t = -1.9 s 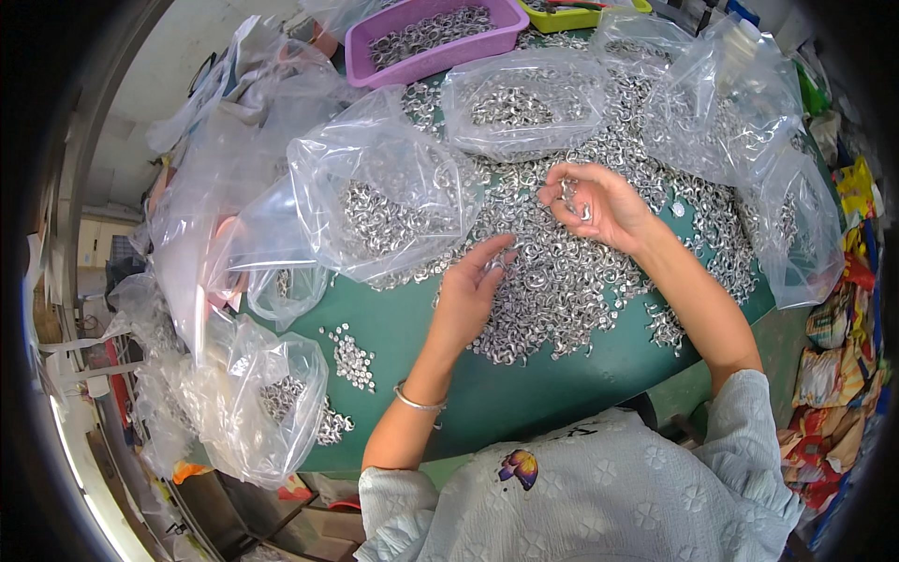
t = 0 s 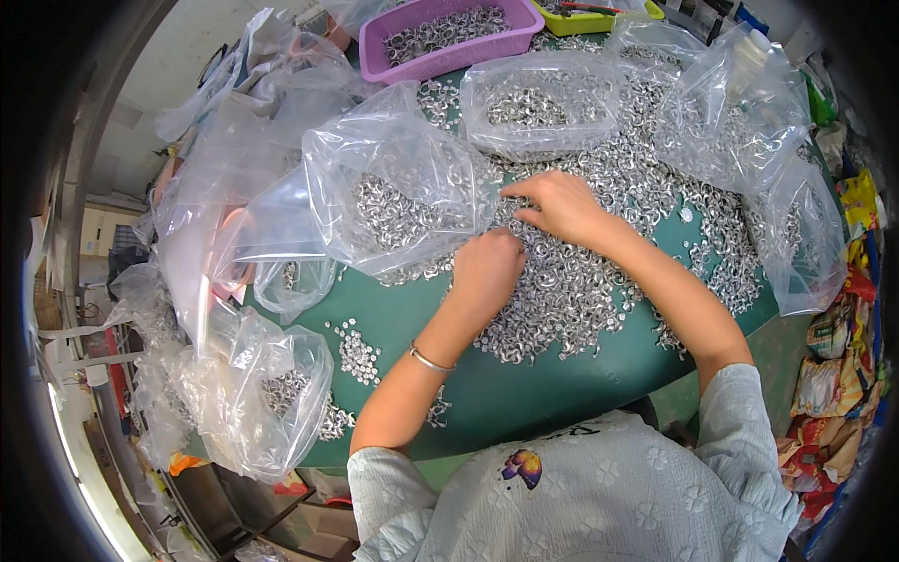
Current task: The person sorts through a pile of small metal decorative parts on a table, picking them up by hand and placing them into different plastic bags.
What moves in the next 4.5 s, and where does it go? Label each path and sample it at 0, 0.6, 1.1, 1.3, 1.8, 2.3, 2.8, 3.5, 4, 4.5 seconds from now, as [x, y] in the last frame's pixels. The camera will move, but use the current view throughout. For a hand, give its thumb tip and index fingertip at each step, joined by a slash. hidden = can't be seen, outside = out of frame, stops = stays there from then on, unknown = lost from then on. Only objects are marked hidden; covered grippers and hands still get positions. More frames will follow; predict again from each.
handful of small silver metal parts: hidden hidden [590, 248] [599, 260] [606, 276] [619, 256] [628, 240] [636, 262] [651, 259] [666, 257]
small bunch of silver metal parts: hidden [498, 279] hidden hidden hidden hidden [504, 311] [523, 260] [511, 289] hidden
left hand: [521, 258]/[515, 251] [507, 276]/[511, 268] [557, 263]/[556, 253] [550, 264]/[556, 254] [557, 282]/[563, 270] [557, 299]/[569, 288] [493, 296]/[512, 285] [533, 261]/[528, 256] [518, 292]/[517, 282] [549, 300]/[551, 283]
right hand: [522, 215]/[512, 196] [563, 226]/[555, 218] [568, 267]/[570, 254] [567, 267]/[570, 256] [573, 281]/[577, 273] [588, 296]/[592, 285] [610, 241]/[608, 234] [611, 267]/[610, 267] [607, 271]/[606, 259] [640, 262]/[637, 261]

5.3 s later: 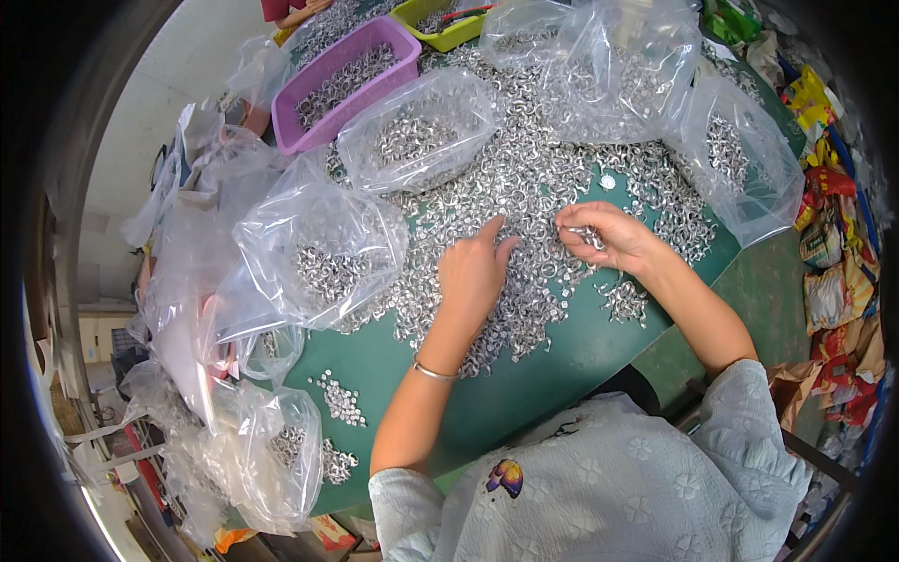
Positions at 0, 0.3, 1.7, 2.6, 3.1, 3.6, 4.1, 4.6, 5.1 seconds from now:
handful of small silver metal parts: [587, 236] hidden hidden hidden hidden hidden hidden [540, 217] [587, 200]
small bunch of silver metal parts: hidden hidden hidden hidden hidden [445, 280] [472, 239] stops
left hand: [510, 243]/[498, 225] [505, 276]/[499, 256] [483, 301]/[479, 289] [468, 303]/[467, 288] [486, 242]/[478, 234] [438, 260]/[449, 255] [488, 239]/[477, 230] [494, 246]/[492, 240] [490, 244]/[489, 239]
right hand: [565, 223]/[561, 229] [556, 189]/[546, 189] [517, 286]/[511, 256] [517, 310]/[502, 285] [528, 265]/[516, 243] [525, 265]/[519, 235] [534, 248]/[528, 239] [530, 221]/[535, 217] [572, 169]/[571, 177]

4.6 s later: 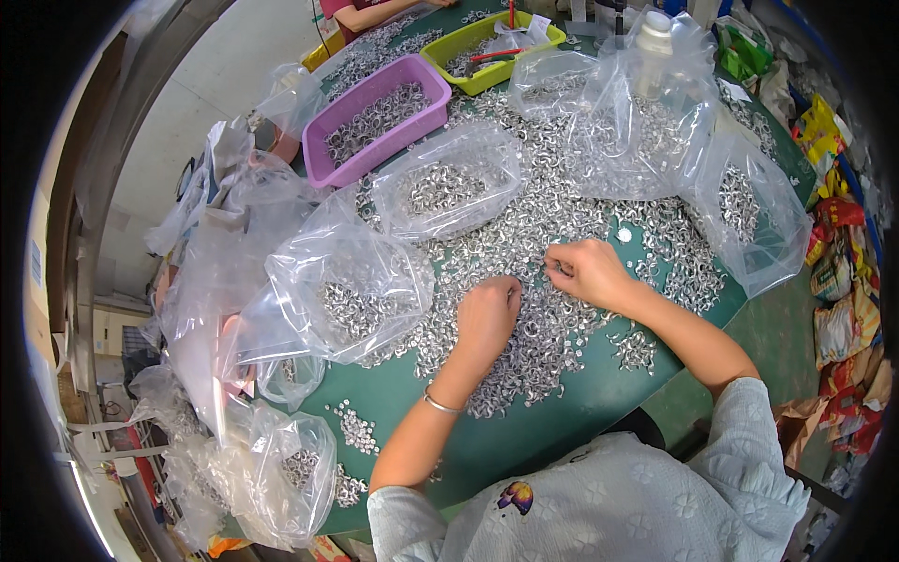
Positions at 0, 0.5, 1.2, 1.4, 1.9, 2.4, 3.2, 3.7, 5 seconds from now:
handful of small silver metal parts: [560, 267] [606, 253] hidden hidden hidden [622, 239] hidden hidden [634, 230]
small bunch of silver metal parts: [495, 288] [495, 292] [504, 295] [507, 296] [514, 298] [509, 307] hidden hidden hidden
left hand: [516, 292]/[514, 286] [512, 291]/[511, 285] [563, 278]/[549, 267] [557, 274]/[550, 272] [520, 276]/[524, 276] [521, 281]/[529, 270] [556, 242]/[538, 220] [552, 275]/[558, 259] [529, 247]/[523, 237]
right hand: [551, 270]/[556, 267] [593, 222]/[591, 231] [580, 268]/[583, 256] [587, 263]/[593, 250] [594, 236]/[598, 252] [602, 240]/[608, 238] [600, 239]/[611, 233] [590, 250]/[589, 238] [609, 235]/[615, 242]

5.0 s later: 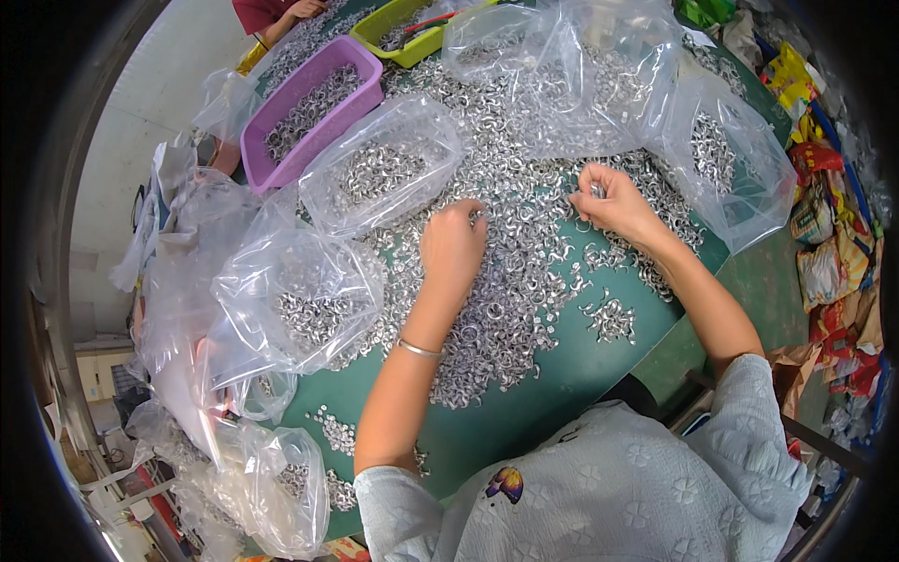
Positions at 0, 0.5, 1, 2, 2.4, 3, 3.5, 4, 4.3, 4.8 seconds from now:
handful of small silver metal parts: [597, 190] [586, 200] [573, 211] [548, 196] [537, 190] [554, 191] [567, 192] hidden hidden hidden
left hand: [484, 220]/[477, 211] [466, 229]/[473, 235] [465, 225]/[457, 220] [458, 203]/[455, 190] [458, 203]/[456, 193] [458, 232]/[454, 234] [465, 237]/[456, 232] [443, 229]/[444, 230] [423, 232]/[443, 231] [469, 228]/[480, 225]
right hand: [570, 198]/[577, 205] [532, 216]/[533, 209] [539, 197]/[532, 201] [487, 193]/[491, 188] [509, 172]/[501, 180] [531, 224]/[528, 224] [546, 161]/[535, 176] [525, 190]/[532, 188] [537, 176]/[540, 174] [552, 180]/[553, 187]

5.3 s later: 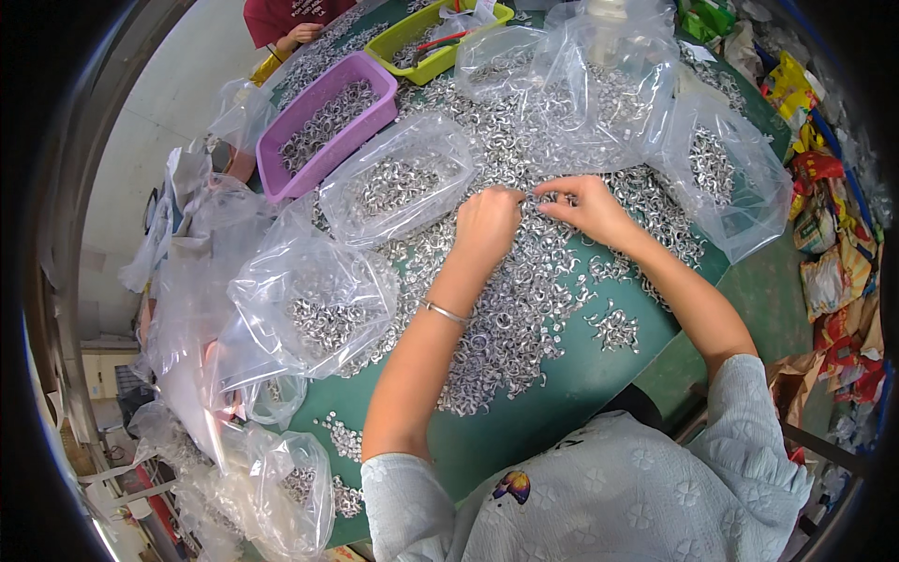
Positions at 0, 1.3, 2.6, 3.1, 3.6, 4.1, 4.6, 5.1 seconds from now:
handful of small silver metal parts: hidden [609, 201] [601, 192] [623, 215] [591, 236] [550, 256] [567, 262] [716, 157]
small bunch of silver metal parts: hidden hidden [476, 238] [491, 248] [508, 259] hidden hidden hidden
left hand: [513, 210]/[519, 196] [512, 224]/[513, 214] [479, 213]/[486, 210] [545, 238]/[535, 226] [486, 227]/[502, 227] [522, 238]/[500, 198] [533, 263]/[537, 222] [450, 287]/[444, 260]
right hand: [543, 212]/[538, 196] [588, 207]/[585, 208] [583, 203]/[585, 202] [593, 189]/[585, 196] [566, 211]/[555, 216] [556, 221]/[533, 217] [569, 226]/[556, 233] [725, 126]/[711, 124]

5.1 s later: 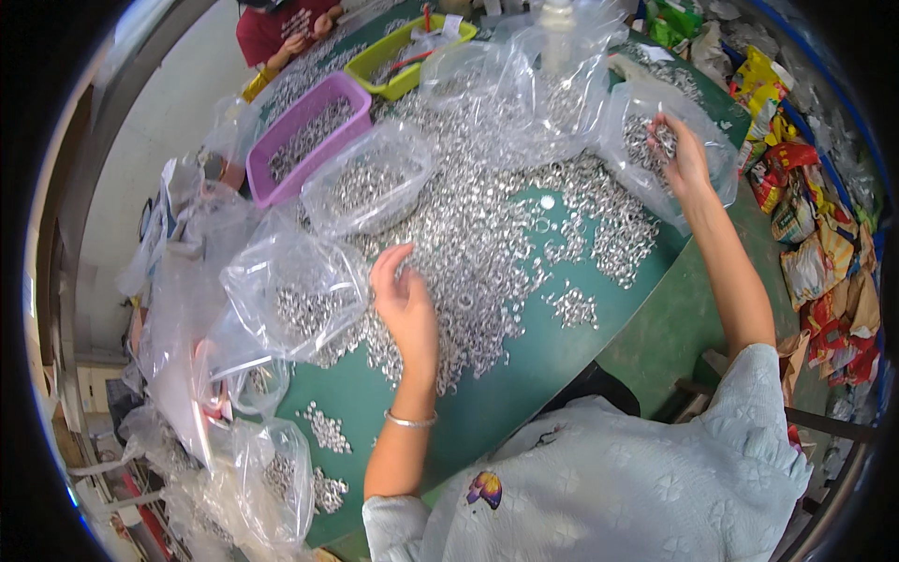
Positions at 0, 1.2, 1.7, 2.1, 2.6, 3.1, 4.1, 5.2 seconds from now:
scooped heap of silver metal parts: hidden hidden [490, 142] [487, 129] [488, 121] [482, 131] [465, 210] hidden
left hand: [414, 271]/[408, 247] [444, 382]/[448, 351] [465, 170]/[461, 145] [473, 135]/[449, 117] [485, 136]/[453, 113] [490, 152]/[463, 121] [466, 230]/[462, 192] [419, 327]/[412, 296]
right hand: [668, 111]/[656, 113] [490, 354]/[464, 322] [516, 174]/[520, 140] [500, 132]/[517, 106] [491, 125]/[520, 101] [486, 135]/[504, 112] [461, 210]/[466, 187] [506, 297]/[494, 289]

